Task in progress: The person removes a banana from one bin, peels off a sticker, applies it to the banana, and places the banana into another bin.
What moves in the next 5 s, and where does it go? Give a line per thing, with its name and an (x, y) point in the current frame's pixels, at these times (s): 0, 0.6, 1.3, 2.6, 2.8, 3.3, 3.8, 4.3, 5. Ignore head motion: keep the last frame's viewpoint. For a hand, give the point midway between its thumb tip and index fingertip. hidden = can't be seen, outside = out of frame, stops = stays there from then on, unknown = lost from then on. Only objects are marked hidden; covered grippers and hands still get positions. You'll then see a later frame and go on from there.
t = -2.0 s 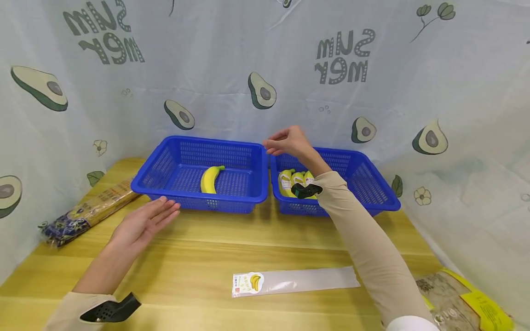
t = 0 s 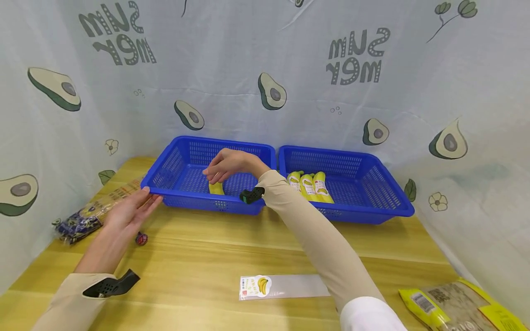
yellow banana: (216, 187) (225, 186) (234, 183) (235, 182) (236, 176) (230, 163) (247, 183) (261, 215) (270, 239)
left hand: (158, 188) (157, 188) (157, 189) (155, 188) (156, 189) (159, 188) (185, 205) (221, 203) (252, 224)
right hand: (214, 176) (224, 182) (240, 174) (240, 175) (239, 169) (235, 156) (250, 177) (270, 211) (287, 238)

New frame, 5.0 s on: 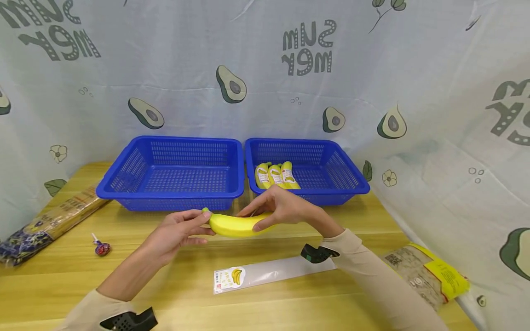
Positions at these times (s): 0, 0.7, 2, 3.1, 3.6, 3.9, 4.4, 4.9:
yellow banana: (237, 226) (246, 238) stops
white sticker with banana picture: (230, 278) (230, 278) (230, 278) (232, 279) (244, 266) (248, 253) (252, 231) (252, 231)
long white backing paper strip: (277, 270) (277, 270) (277, 270) (277, 271) (287, 263) (290, 259) (280, 242) (278, 240)
left hand: (221, 216) (228, 231) (231, 267) (234, 286) (245, 268) (248, 251) (251, 235) (250, 234)
right hand: (256, 225) (271, 237) (272, 239) (271, 228) (257, 247) (252, 244) (251, 232) (254, 229)

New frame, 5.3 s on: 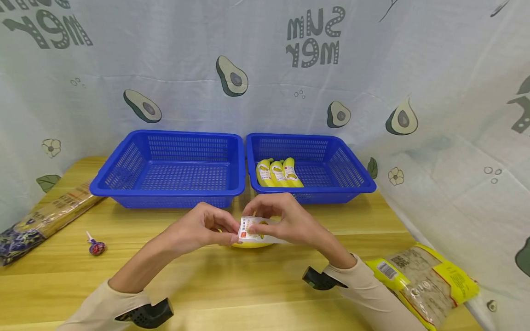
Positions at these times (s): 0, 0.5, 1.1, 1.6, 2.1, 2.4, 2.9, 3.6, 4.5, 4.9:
white sticker with banana picture: (254, 230) (257, 229) (261, 229) (259, 238) (259, 245) (259, 245) (259, 236) (257, 241) (255, 236) (255, 236)
long white backing paper strip: (282, 240) (288, 242) (297, 247) (298, 257) (298, 274) (297, 276) (285, 279) (278, 282) stops
left hand: (249, 239) (252, 240) (254, 242) (254, 246) (252, 263) (249, 274) (231, 292) (252, 241) (251, 234) (250, 236)
right hand: (255, 227) (250, 237) (255, 239) (260, 238) (258, 239) (259, 236) (256, 234) (255, 237) (265, 230) (263, 231)

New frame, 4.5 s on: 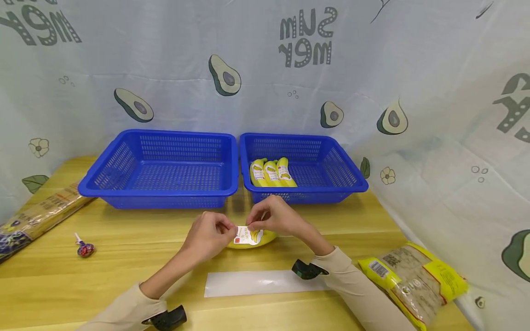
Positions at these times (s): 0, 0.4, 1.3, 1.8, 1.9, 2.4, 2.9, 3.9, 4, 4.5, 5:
yellow banana: (245, 239) (245, 239) (245, 242) (243, 238) (243, 238) (244, 239) (246, 242) (256, 234) (259, 231) (272, 208) (270, 181)
white sticker with banana picture: (248, 236) (248, 237) (246, 242) (246, 238) (246, 238) (247, 239) (249, 242) (264, 238) (266, 235) (278, 212) (276, 180)
left hand: (244, 234) (242, 236) (248, 241) (244, 241) (244, 240) (243, 242) (248, 240) (244, 222) (246, 218) (258, 200) (259, 192)
right hand: (258, 230) (256, 231) (254, 242) (257, 241) (257, 241) (259, 239) (253, 238) (267, 233) (269, 232) (282, 207) (284, 171)

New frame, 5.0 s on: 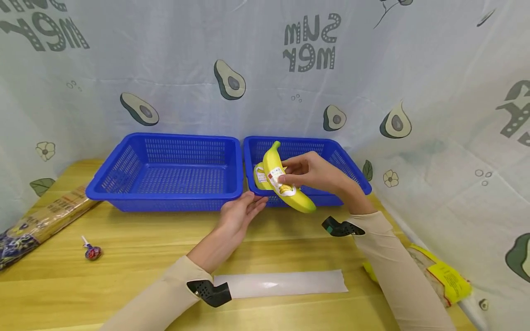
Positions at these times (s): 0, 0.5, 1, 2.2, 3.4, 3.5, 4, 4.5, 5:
yellow banana: (280, 183) (281, 163) (287, 156) (300, 172) (300, 174) stops
white sticker with banana picture: (282, 183) (282, 160) (286, 150) (299, 169) (301, 175) stops
right hand: (289, 173) (290, 152) (294, 145) (309, 169) (310, 175) stops

